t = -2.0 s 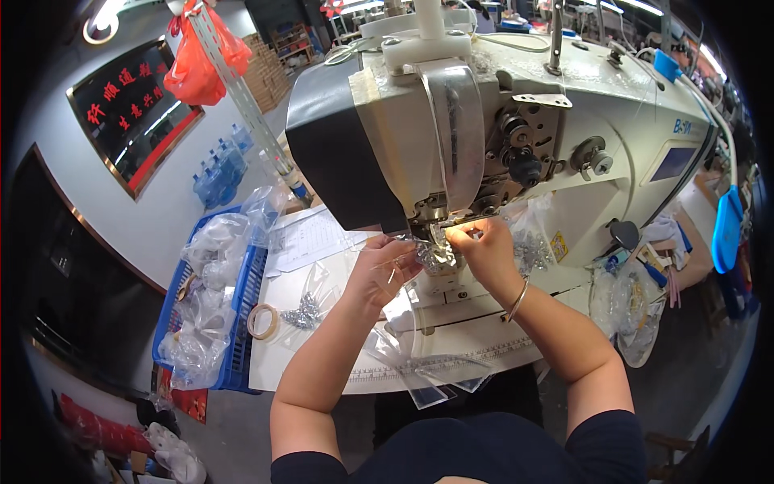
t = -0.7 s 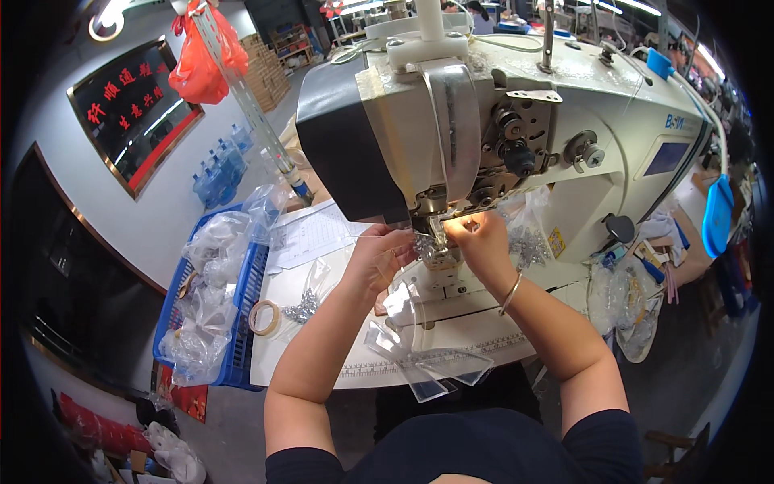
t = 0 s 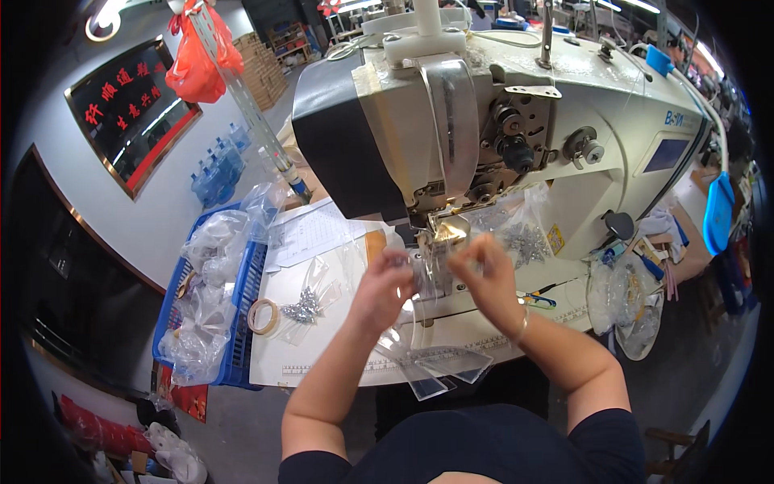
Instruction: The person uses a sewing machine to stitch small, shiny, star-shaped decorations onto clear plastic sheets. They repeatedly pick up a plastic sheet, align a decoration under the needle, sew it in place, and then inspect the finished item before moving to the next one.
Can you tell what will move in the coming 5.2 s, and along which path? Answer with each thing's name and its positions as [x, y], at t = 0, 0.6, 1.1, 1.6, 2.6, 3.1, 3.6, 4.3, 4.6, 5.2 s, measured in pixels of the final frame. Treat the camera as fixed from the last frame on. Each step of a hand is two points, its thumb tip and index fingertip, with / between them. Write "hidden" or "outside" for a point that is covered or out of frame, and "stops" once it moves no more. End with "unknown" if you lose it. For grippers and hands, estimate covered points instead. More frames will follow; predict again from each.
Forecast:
clear plastic piece with silver rhinestone decoration: [431, 271] [420, 344] [426, 354] [428, 355] [427, 357] [432, 359] [433, 357] [441, 367] [431, 365] [438, 337]
green and blue thread snips: [536, 300] [527, 290] [445, 343] [477, 319] [451, 347] [445, 348] hidden hidden hidden [470, 333]
left hand: [404, 275]/[403, 256] [402, 340]/[405, 325] [408, 346]/[410, 334] [404, 345]/[406, 329] [432, 377]/[439, 378] [431, 371]/[441, 376] [428, 368]/[441, 371] [436, 365]/[435, 338] [429, 347]/[415, 327] [430, 346]/[417, 319]
right hand: [454, 269]/[460, 261] [541, 294]/[536, 285] [459, 352]/[452, 338] [471, 330]/[471, 305] [468, 359]/[465, 348] [461, 352]/[458, 343] [459, 349]/[459, 338] [451, 338]/[456, 320] [437, 366]/[442, 341] [460, 313]/[452, 321]

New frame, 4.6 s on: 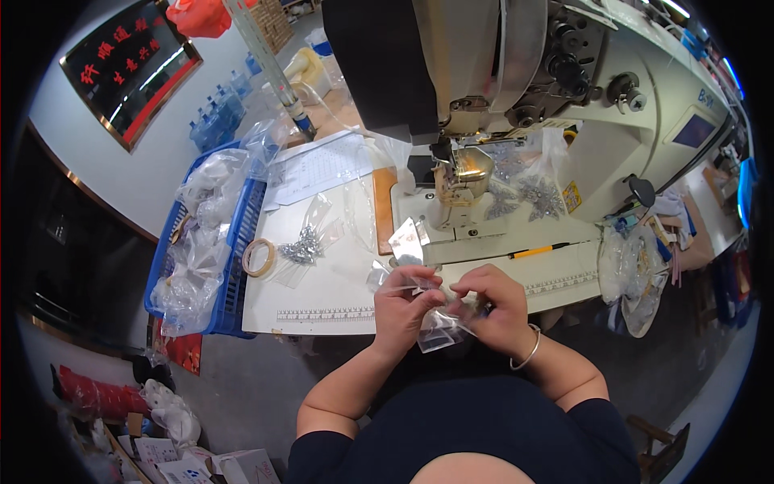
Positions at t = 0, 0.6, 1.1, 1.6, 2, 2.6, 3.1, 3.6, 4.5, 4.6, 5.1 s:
clear plastic piece with silver rhinestone decoration: [445, 312] [453, 281] [428, 288] [302, 243] [310, 243] [303, 246] stops
green and blue thread snips: hidden [488, 280] [470, 287] [514, 290] [533, 287] [514, 262] [529, 265] stops
clear plastic sheet: hidden hidden hidden hidden hidden [439, 309] [425, 305] [408, 301] [463, 323] [466, 325] [381, 268]
left hand: [441, 292]/[427, 269] [442, 292]/[429, 260] [416, 298]/[413, 289] [290, 248]/[291, 241] [302, 245]/[301, 238] [418, 291]/[412, 268] [413, 311]/[394, 285] [384, 289]/[370, 274] [459, 382]/[451, 296] [462, 398]/[473, 305] [370, 286]/[375, 257]
right hand: [451, 314]/[458, 286] [476, 258]/[467, 266] [475, 264]/[459, 271] [514, 272]/[504, 276] [536, 266]/[526, 268] [505, 276]/[515, 257] [450, 311]/[454, 300] [436, 309]/[432, 295] [482, 283]/[473, 279] [476, 288]/[466, 284] [504, 214]/[495, 205]

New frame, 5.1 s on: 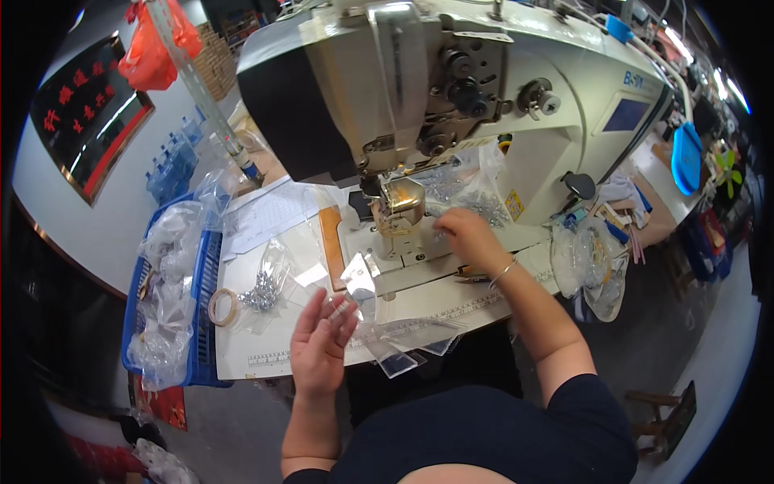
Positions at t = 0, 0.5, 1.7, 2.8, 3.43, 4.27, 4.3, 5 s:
clear plastic sheet: [333, 302] [353, 301] [377, 307] [381, 321] [380, 322] [383, 321] stops
silver rhinestone decoration: hidden [452, 227] [395, 284] [383, 312] [380, 315] [385, 313] stops
left hand: [326, 321]/[326, 293] [344, 311]/[344, 288] [380, 311]/[383, 306] [370, 323]/[364, 306] [371, 323]/[363, 308] [376, 321]/[369, 306] stops
right hand: [448, 234]/[438, 227] [459, 232]/[458, 224] [401, 282]/[396, 276] [388, 312]/[387, 316] [388, 314]/[385, 317] [393, 312]/[391, 317] stops

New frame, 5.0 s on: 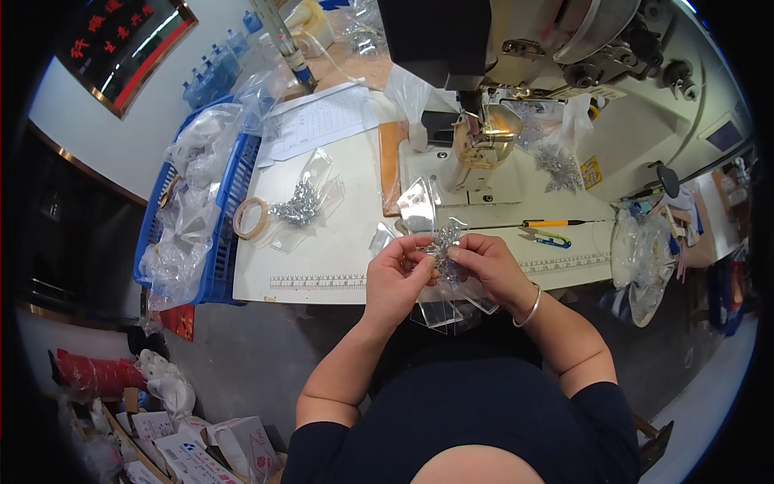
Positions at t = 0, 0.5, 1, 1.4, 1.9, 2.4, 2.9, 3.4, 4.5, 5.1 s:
left hand: [432, 259]/[429, 241] [433, 261]/[430, 243] [434, 259]/[430, 241] [436, 261]/[426, 237] [442, 264]/[446, 244] [434, 260]/[434, 239] [433, 252]/[430, 231] [434, 252]/[439, 245] [445, 267]/[448, 261] [443, 268]/[444, 261]
right hand: [453, 253]/[447, 258] [453, 252]/[450, 259] [455, 253]/[450, 257] [447, 260]/[450, 258] [453, 260]/[458, 263] [448, 264]/[457, 267] [448, 266]/[456, 267] [448, 257]/[453, 255] [462, 246]/[465, 236] [459, 259]/[460, 227]

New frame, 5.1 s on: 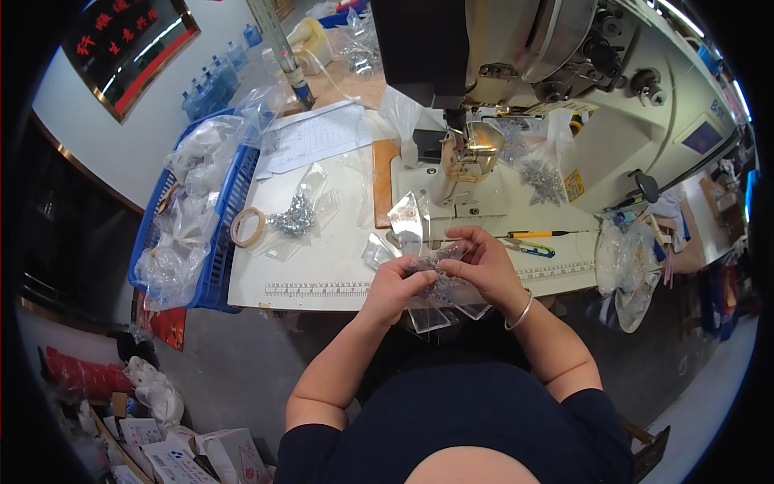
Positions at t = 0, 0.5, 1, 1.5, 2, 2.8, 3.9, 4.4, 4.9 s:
clear plastic sheet: [435, 271] [433, 269] [431, 272] [430, 271] [429, 278] [468, 193] [449, 152] [450, 153] [455, 180]
silver rhinestone decoration: [437, 270] [436, 268] [434, 273] [431, 271] [428, 279] [472, 192] [459, 154] [459, 154] [458, 179]
left hand: [431, 276]/[432, 270] [426, 267]/[436, 261] [424, 275]/[431, 270] [427, 273]/[426, 273] [430, 278]/[429, 278] [465, 179]/[462, 188] [451, 99]/[453, 89] [450, 93]/[451, 81] [437, 186]/[441, 173]
right hand: [446, 267]/[447, 237] [444, 260]/[447, 237] [440, 266]/[446, 240] [436, 266]/[439, 242] [448, 267]/[448, 251] [496, 185]/[497, 188] [481, 152]/[484, 150] [479, 147]/[482, 146] [487, 184]/[493, 180]

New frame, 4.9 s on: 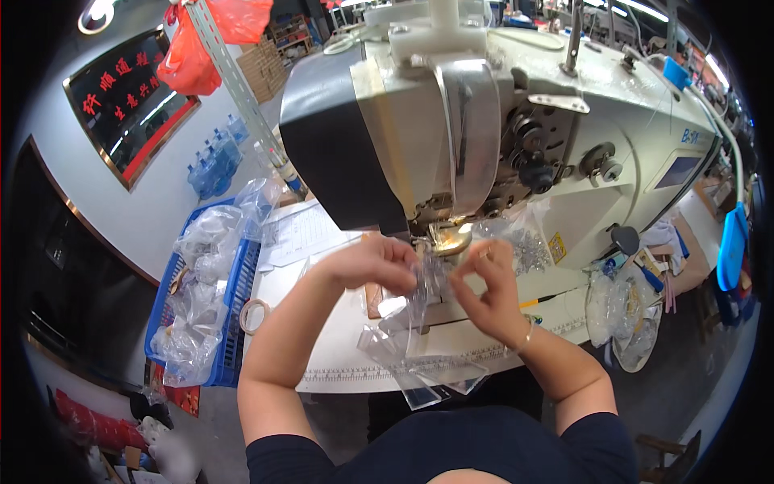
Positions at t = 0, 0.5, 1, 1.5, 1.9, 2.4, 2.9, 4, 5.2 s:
clear plastic sheet: [429, 278] [443, 353] [430, 326] [417, 322] [412, 322] [412, 332] [420, 345] stops
silver rhinestone decoration: [432, 277] [443, 352] [431, 323] [417, 319] [414, 321] [411, 331] [419, 343] stops
left hand: [413, 286]/[417, 272] [430, 362]/[431, 341] [419, 357]/[428, 330] [420, 331]/[421, 305] [418, 329]/[418, 310] [418, 332]/[423, 321] [423, 357]/[432, 346] [421, 356]/[431, 346] [420, 350]/[424, 336]
right hand: [458, 278]/[463, 275] [470, 345]/[473, 338] [457, 332]/[459, 326] [445, 332]/[448, 326] [438, 336]/[441, 330] [469, 313]/[476, 296] [436, 338]/[438, 337] stops

